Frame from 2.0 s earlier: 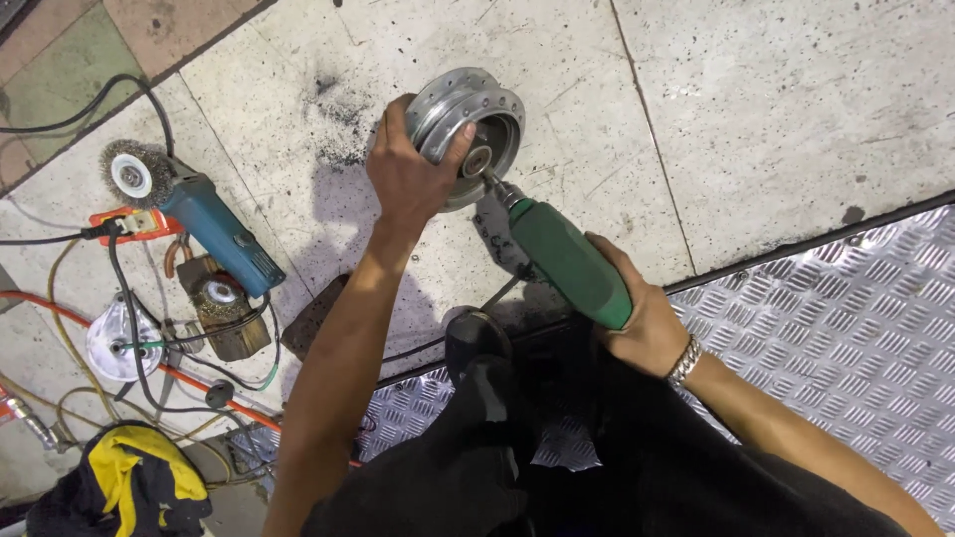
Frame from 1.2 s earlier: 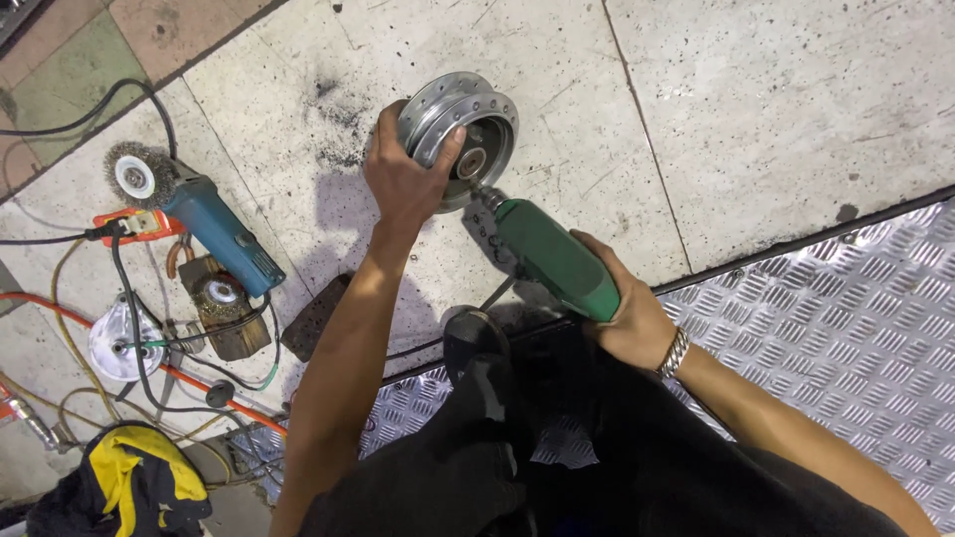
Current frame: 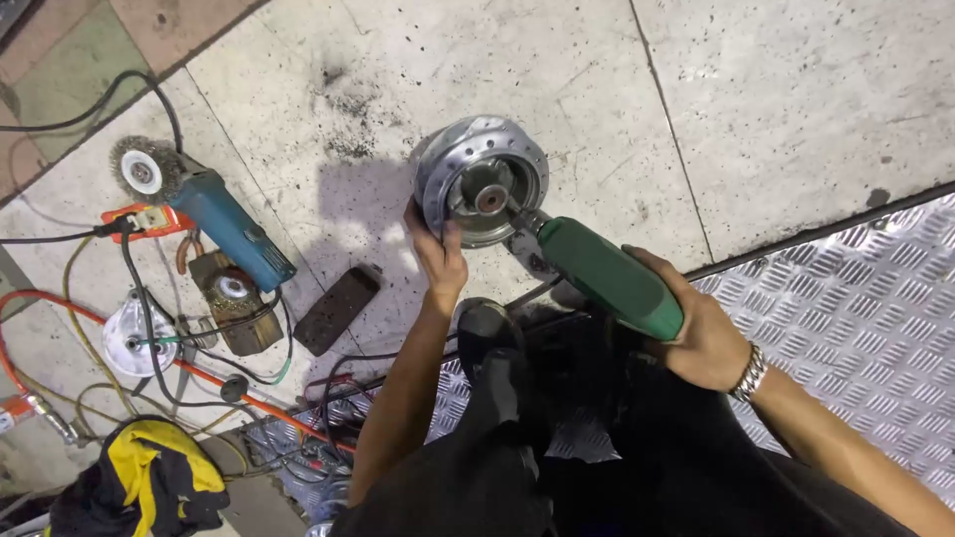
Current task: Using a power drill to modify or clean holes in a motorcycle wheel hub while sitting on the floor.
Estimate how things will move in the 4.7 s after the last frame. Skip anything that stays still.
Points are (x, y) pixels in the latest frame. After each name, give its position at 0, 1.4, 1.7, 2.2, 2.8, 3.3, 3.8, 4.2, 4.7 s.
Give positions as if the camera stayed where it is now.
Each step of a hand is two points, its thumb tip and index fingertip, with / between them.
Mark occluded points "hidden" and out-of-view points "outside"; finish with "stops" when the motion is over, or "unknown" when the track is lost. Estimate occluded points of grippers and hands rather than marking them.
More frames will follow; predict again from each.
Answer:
silver metal wheel hub: (480, 180) (532, 136) (526, 147) (528, 153) stops
green power drill: (607, 276) (617, 269) (610, 280) (617, 278) (614, 273) (616, 266) (629, 269) (657, 261) (620, 292)
left hand: (451, 217)/(420, 190) (554, 159)/(492, 102) (531, 147)/(483, 115) (539, 154)/(489, 120) (530, 157)/(484, 125) (529, 153)/(481, 121) (539, 126)/(486, 120) (528, 106)/(484, 129) (526, 96)/(508, 120)
right hand: (642, 349)/(627, 257) (647, 335)/(642, 246) (641, 354)/(633, 257) (643, 353)/(638, 254) (637, 350)/(634, 253) (651, 345)/(635, 272) (654, 338)/(655, 241) (690, 343)/(687, 250) (658, 360)/(656, 272)

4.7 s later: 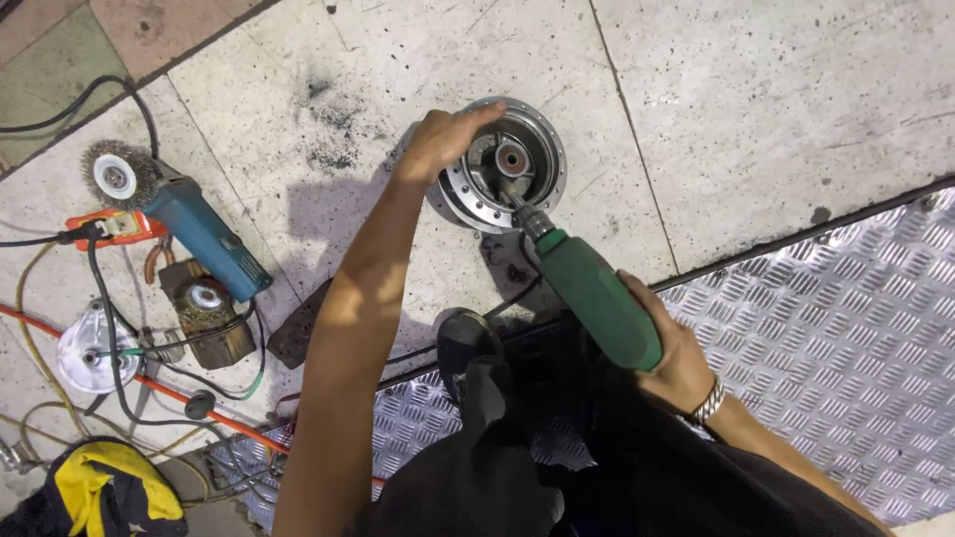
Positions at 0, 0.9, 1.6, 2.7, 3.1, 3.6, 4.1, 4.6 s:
silver metal wheel hub: (498, 164) (494, 167) (468, 161) (519, 157) stops
green power drill: (595, 297) (594, 296) (619, 325) (785, 330) (708, 335) (638, 334) (580, 291) (547, 269)
left hand: (503, 108)/(485, 130) (507, 115)/(460, 145) (493, 113)/(452, 141) (511, 328)/(489, 322) (516, 304)/(493, 302) (579, 251)/(548, 286) (619, 188)/(543, 231) (565, 211)/(519, 240)
right hand: (633, 362)/(629, 277) (633, 367)/(620, 277) (646, 405)/(644, 313) (781, 466)/(799, 378) (694, 459)/(711, 380) (608, 441)/(640, 364) (519, 385)/(567, 323) (502, 329)/(569, 271)

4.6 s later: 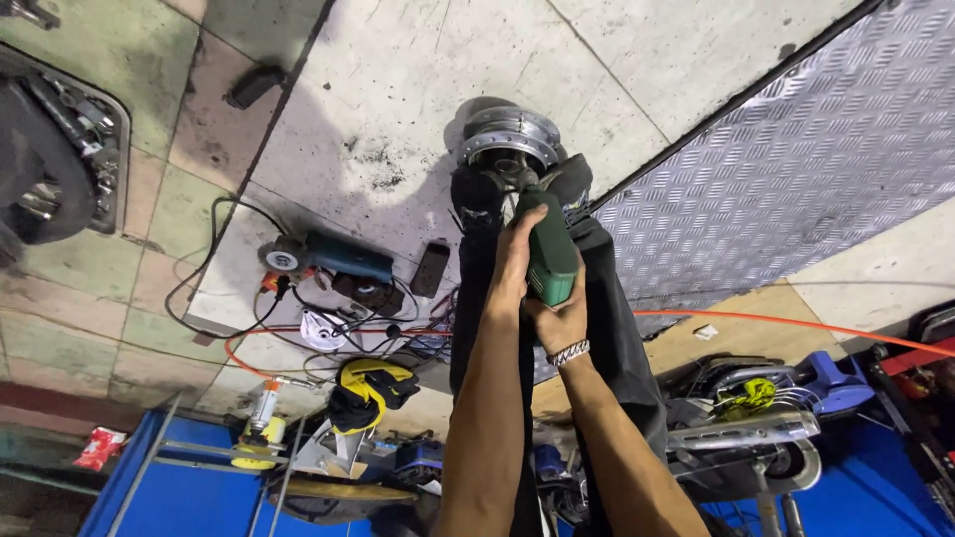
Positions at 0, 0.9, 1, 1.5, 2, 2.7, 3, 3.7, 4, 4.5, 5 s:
green power drill: (548, 245) (539, 242) (542, 245) (543, 238) (547, 234) (541, 230) (535, 226) (529, 239) (517, 232) (527, 235) (534, 233)
left hand: (546, 205)/(530, 209) (538, 206)/(530, 209) (540, 209)/(532, 212) (536, 198)/(534, 202) (542, 197)/(541, 202) (536, 191)/(538, 195) (529, 188)/(535, 192) (514, 203)/(520, 206) (504, 201)/(514, 203) (519, 197)/(522, 200) (552, 237)/(532, 199)
right hand: (524, 304)/(562, 244) (518, 298)/(560, 239) (520, 296)/(564, 237) (520, 285)/(567, 231) (525, 286)/(568, 232) (521, 287)/(563, 231) (520, 281)/(557, 223) (509, 284)/(546, 224) (504, 278)/(539, 219) (508, 287)/(553, 229) (509, 273)/(556, 225)

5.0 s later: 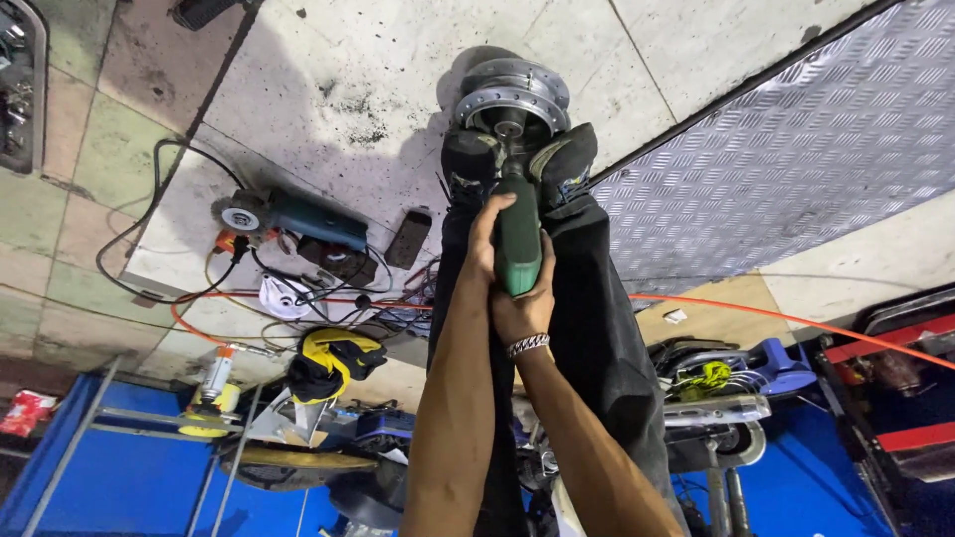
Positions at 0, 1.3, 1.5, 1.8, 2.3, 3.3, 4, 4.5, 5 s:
silver metal wheel hub: (512, 103) (512, 103) (512, 103) (512, 103) (515, 99) (484, 106) stops
green power drill: (516, 233) (525, 219) (519, 219) (512, 232) (531, 228) (523, 215) (513, 227) (500, 221) (500, 226)
left hand: (534, 238)/(516, 197) (521, 179)/(523, 186) (509, 176)/(511, 182) (503, 192)/(507, 199) (495, 93)/(512, 65) (516, 150)/(488, 168) (521, 193)/(510, 190) (498, 195)/(494, 189) (502, 199)/(496, 195)
right hand: (489, 274)/(540, 228) (498, 269)/(549, 216) (498, 263)/(542, 213) (488, 272)/(535, 224) (518, 292)/(545, 231) (506, 273)/(545, 217) (487, 286)/(536, 227) (473, 271)/(525, 214) (476, 275)/(524, 222)

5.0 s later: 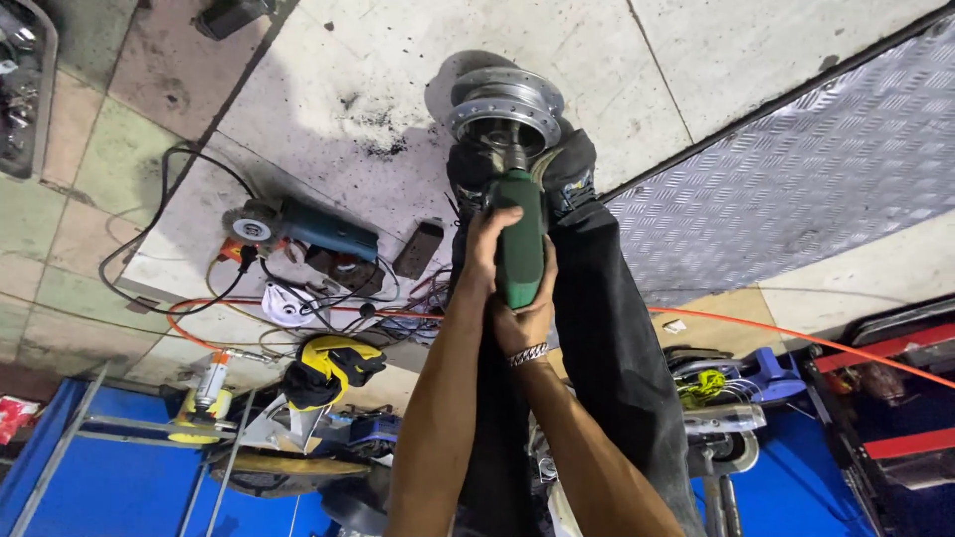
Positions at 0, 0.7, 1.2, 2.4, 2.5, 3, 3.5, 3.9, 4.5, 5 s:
silver metal wheel hub: (504, 110) (504, 110) (504, 110) (504, 110) (504, 110) (504, 110) (504, 110) (504, 110) (478, 99) (471, 119)
left hand: (521, 207)/(513, 202) (520, 197)/(513, 188) (511, 200)/(508, 196) (531, 197)/(523, 194) (526, 194)/(516, 189) (511, 197)/(509, 195) (508, 193)/(507, 192) (490, 155)/(447, 148) (444, 132)/(427, 119) (454, 175)/(450, 181)
right hand: (494, 287)/(545, 232) (490, 282)/(542, 220) (491, 284)/(540, 223) (498, 289)/(544, 232) (493, 294)/(542, 231) (490, 289)/(533, 229) (489, 285)/(535, 222) (492, 293)/(533, 235) (497, 321)/(526, 255) (489, 311)/(526, 243)

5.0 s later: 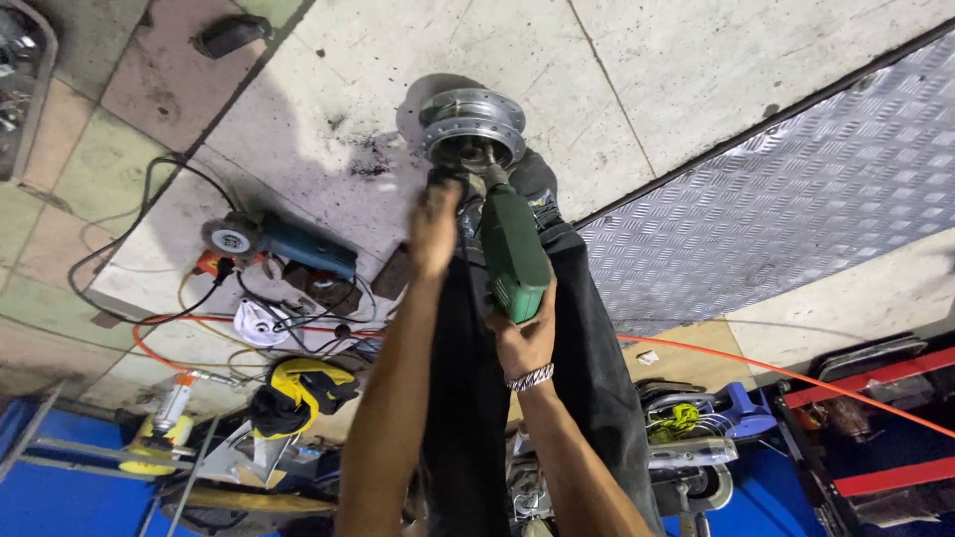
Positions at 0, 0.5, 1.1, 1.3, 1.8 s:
green power drill: (513, 251) (508, 246) (503, 240) (512, 239) (478, 274)
left hand: (456, 182)/(450, 188) (518, 216)/(508, 211) (502, 213)/(494, 211) (517, 211)/(508, 208) (452, 248)/(464, 236)
right hand: (489, 322)/(529, 254) (485, 306)/(533, 241) (485, 294)/(526, 230) (492, 300)/(537, 236) (529, 338)/(519, 244)

